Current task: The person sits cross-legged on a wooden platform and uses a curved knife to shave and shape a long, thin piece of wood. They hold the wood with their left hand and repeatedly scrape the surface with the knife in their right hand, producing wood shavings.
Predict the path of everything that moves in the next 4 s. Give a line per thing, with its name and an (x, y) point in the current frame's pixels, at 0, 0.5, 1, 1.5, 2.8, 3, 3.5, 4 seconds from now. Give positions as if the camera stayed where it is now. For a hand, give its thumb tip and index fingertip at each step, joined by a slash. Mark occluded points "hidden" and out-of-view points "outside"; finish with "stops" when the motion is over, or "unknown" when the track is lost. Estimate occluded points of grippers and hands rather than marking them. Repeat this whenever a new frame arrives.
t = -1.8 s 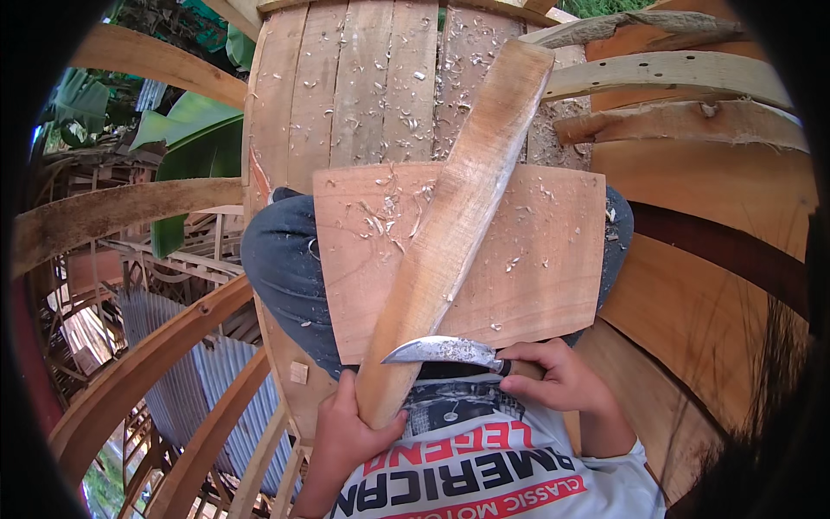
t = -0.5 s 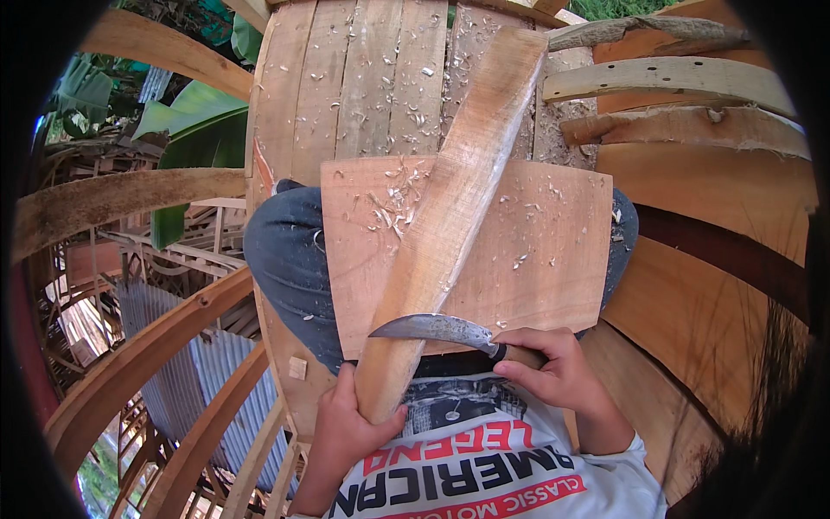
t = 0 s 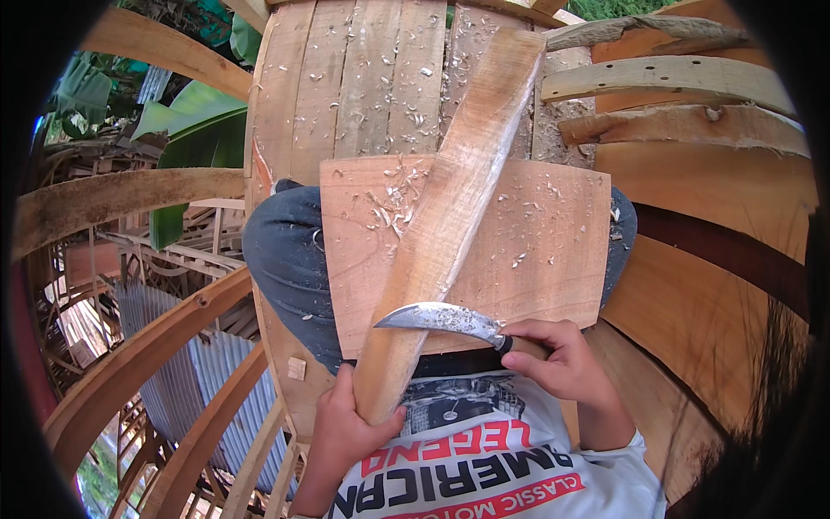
curved knife: (469, 323) (465, 329) (474, 328) (473, 325) (479, 304) (471, 310) (466, 316) (465, 324)
right hand: (503, 361)/(499, 334) (498, 365)/(495, 339) (512, 364)/(505, 338) (506, 363)/(504, 336) (508, 336)/(519, 315) (496, 346)/(509, 324) (494, 346)/(510, 324) (490, 352)/(504, 330)

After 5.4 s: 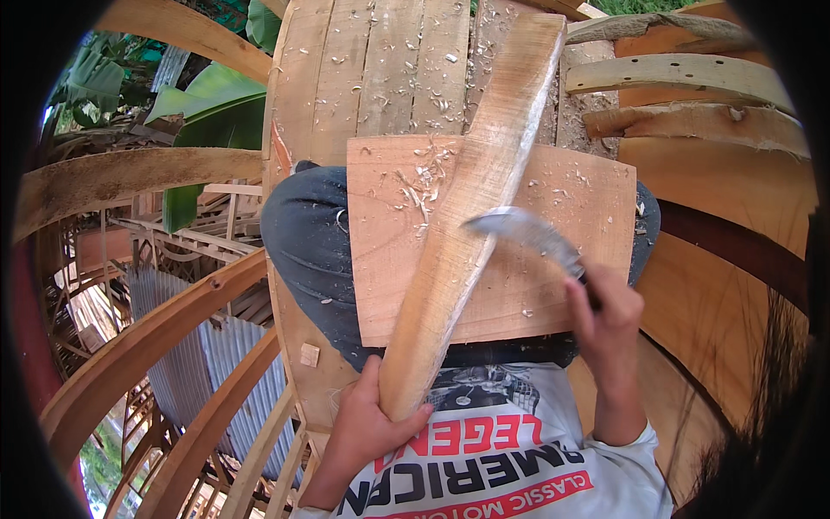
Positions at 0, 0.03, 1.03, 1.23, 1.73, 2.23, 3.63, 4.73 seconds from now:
curved knife: (545, 239) (591, 204) (510, 284) (511, 278) (512, 286) (499, 314) (525, 269) (479, 321)
right hand: (565, 280)/(581, 265) (586, 267)/(601, 255) (532, 312)/(567, 320) (537, 304)/(573, 311) (534, 312)/(570, 317) (530, 357)/(531, 332) (553, 318)/(562, 285) (522, 351)/(528, 327)

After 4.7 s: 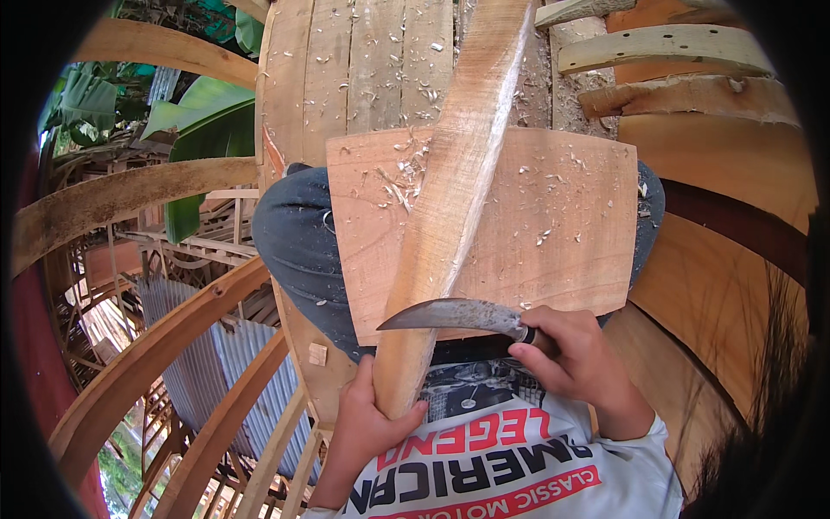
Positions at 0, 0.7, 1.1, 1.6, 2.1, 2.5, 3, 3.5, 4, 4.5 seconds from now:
long thin wooden plank: (455, 184) (465, 186) (461, 187) (471, 188) (483, 193) (494, 193) (496, 191) (495, 192) (493, 187) (483, 188)
curved knife: (479, 315) (482, 299) (534, 213) (492, 292) (470, 320) (626, 183) (624, 140) (612, 135) (625, 123) (509, 240)
left hand: (428, 402)/(392, 370) (427, 405)/(397, 365) (427, 410)/(403, 363) (432, 413)/(411, 363) (432, 420)/(418, 366) (432, 426)/(423, 368) (433, 427)/(430, 368) (425, 432)/(432, 371) (420, 427)/(418, 398) (418, 423)/(421, 400)
right hand: (523, 345)/(529, 320) (513, 302)/(549, 299) (538, 253)/(579, 258) (495, 307)/(552, 297) (487, 320)/(551, 305) (606, 214)/(641, 232) (599, 172)/(634, 205) (587, 179)/(626, 209) (600, 163)/(633, 192) (525, 236)/(584, 229)

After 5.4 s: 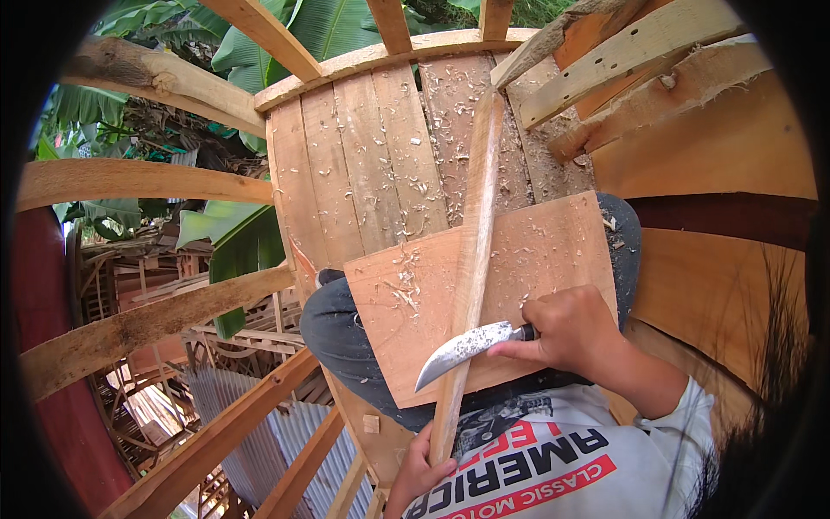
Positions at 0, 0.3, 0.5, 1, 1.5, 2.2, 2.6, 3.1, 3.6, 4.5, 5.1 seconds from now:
long thin wooden plank: (475, 254) (460, 262) (463, 262) (464, 263) (472, 264) (478, 268) (481, 267) (489, 271) (483, 264) (474, 267) (463, 265)
curved knife: (488, 337) (508, 328) (520, 307) (502, 333) (512, 309) (524, 290) (528, 292) (512, 320) (519, 312) (521, 326) (579, 228)
left hand: (456, 458)/(448, 422) (464, 453)/(436, 428) (467, 450)/(437, 429) (465, 446)/(429, 433) (475, 443)/(433, 430) (478, 441)/(438, 428) (476, 442)/(438, 429) (462, 440)/(426, 424) (462, 438)/(425, 420) (451, 436)/(415, 415) (448, 440)/(413, 417)
right hand: (497, 350)/(547, 324) (515, 343)/(562, 321) (519, 321)/(567, 302) (512, 345)/(558, 326) (513, 323)/(563, 301) (525, 304)/(575, 282) (530, 301)/(575, 282) (539, 370)/(534, 348) (548, 360)/(543, 339) (551, 353)/(538, 351) (576, 297)/(559, 291)

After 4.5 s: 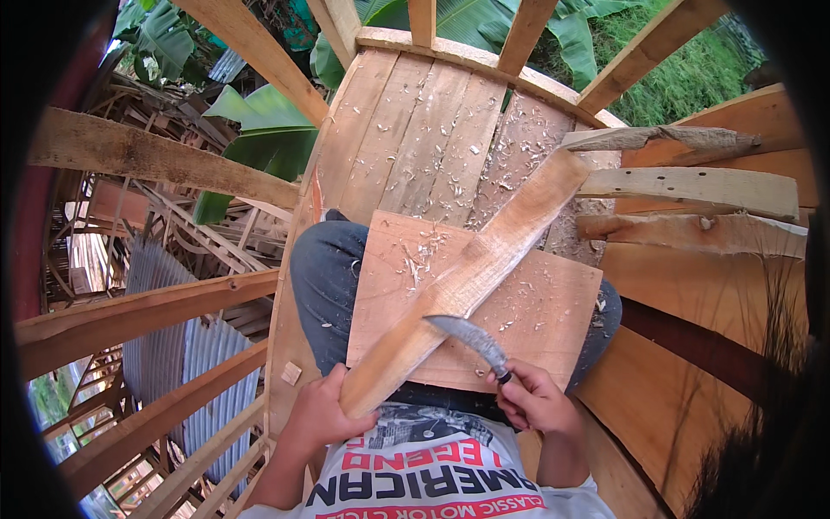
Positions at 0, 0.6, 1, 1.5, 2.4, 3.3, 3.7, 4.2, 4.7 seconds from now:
long thin wooden plank: (469, 279) (460, 272) (465, 270) (473, 272) (481, 260) (487, 268) (482, 267) (481, 269) (477, 259)
curved knife: (486, 348) (576, 291) (466, 339) (487, 336) (487, 318) (499, 322) (509, 297) (548, 266) (540, 262)
left hand: (375, 418)/(349, 383) (370, 421)/(345, 384) (373, 419)/(350, 383) (381, 417)/(361, 378) (402, 417)/(373, 382) (407, 421)/(383, 385) (408, 421)/(382, 385) (406, 418)/(377, 377) (407, 414)/(374, 379)
right hand: (502, 383)/(490, 377) (547, 345)/(534, 334) (489, 377)/(470, 375) (518, 364)/(510, 356) (496, 347)/(516, 351) (511, 336)/(540, 347) (514, 327)/(543, 334) (542, 290)/(569, 307) (524, 312)/(556, 329)

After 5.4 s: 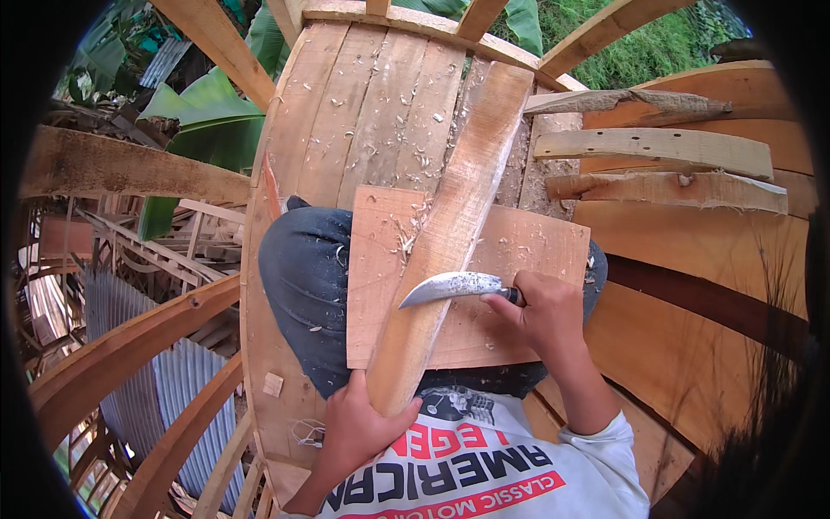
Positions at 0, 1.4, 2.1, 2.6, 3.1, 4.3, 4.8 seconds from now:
long thin wooden plank: (453, 230) (451, 235) (430, 227) (428, 216) (418, 230) (430, 241) (433, 243)
curved knife: (472, 284) (591, 211) (516, 243) (442, 301) (469, 301) (464, 299) (477, 283)
left hand: (415, 404)/(374, 379) (407, 407)/(372, 373) (401, 412)/(373, 382) (390, 411)/(368, 374) (377, 411)/(343, 383) (383, 426)/(353, 395) (392, 423)/(357, 397)
right hand: (480, 305)/(522, 308) (582, 224)/(599, 254) (533, 260)/(560, 281) (455, 321)/(484, 321) (478, 321)/(505, 325) (481, 309)/(522, 313) (483, 293)/(529, 293)

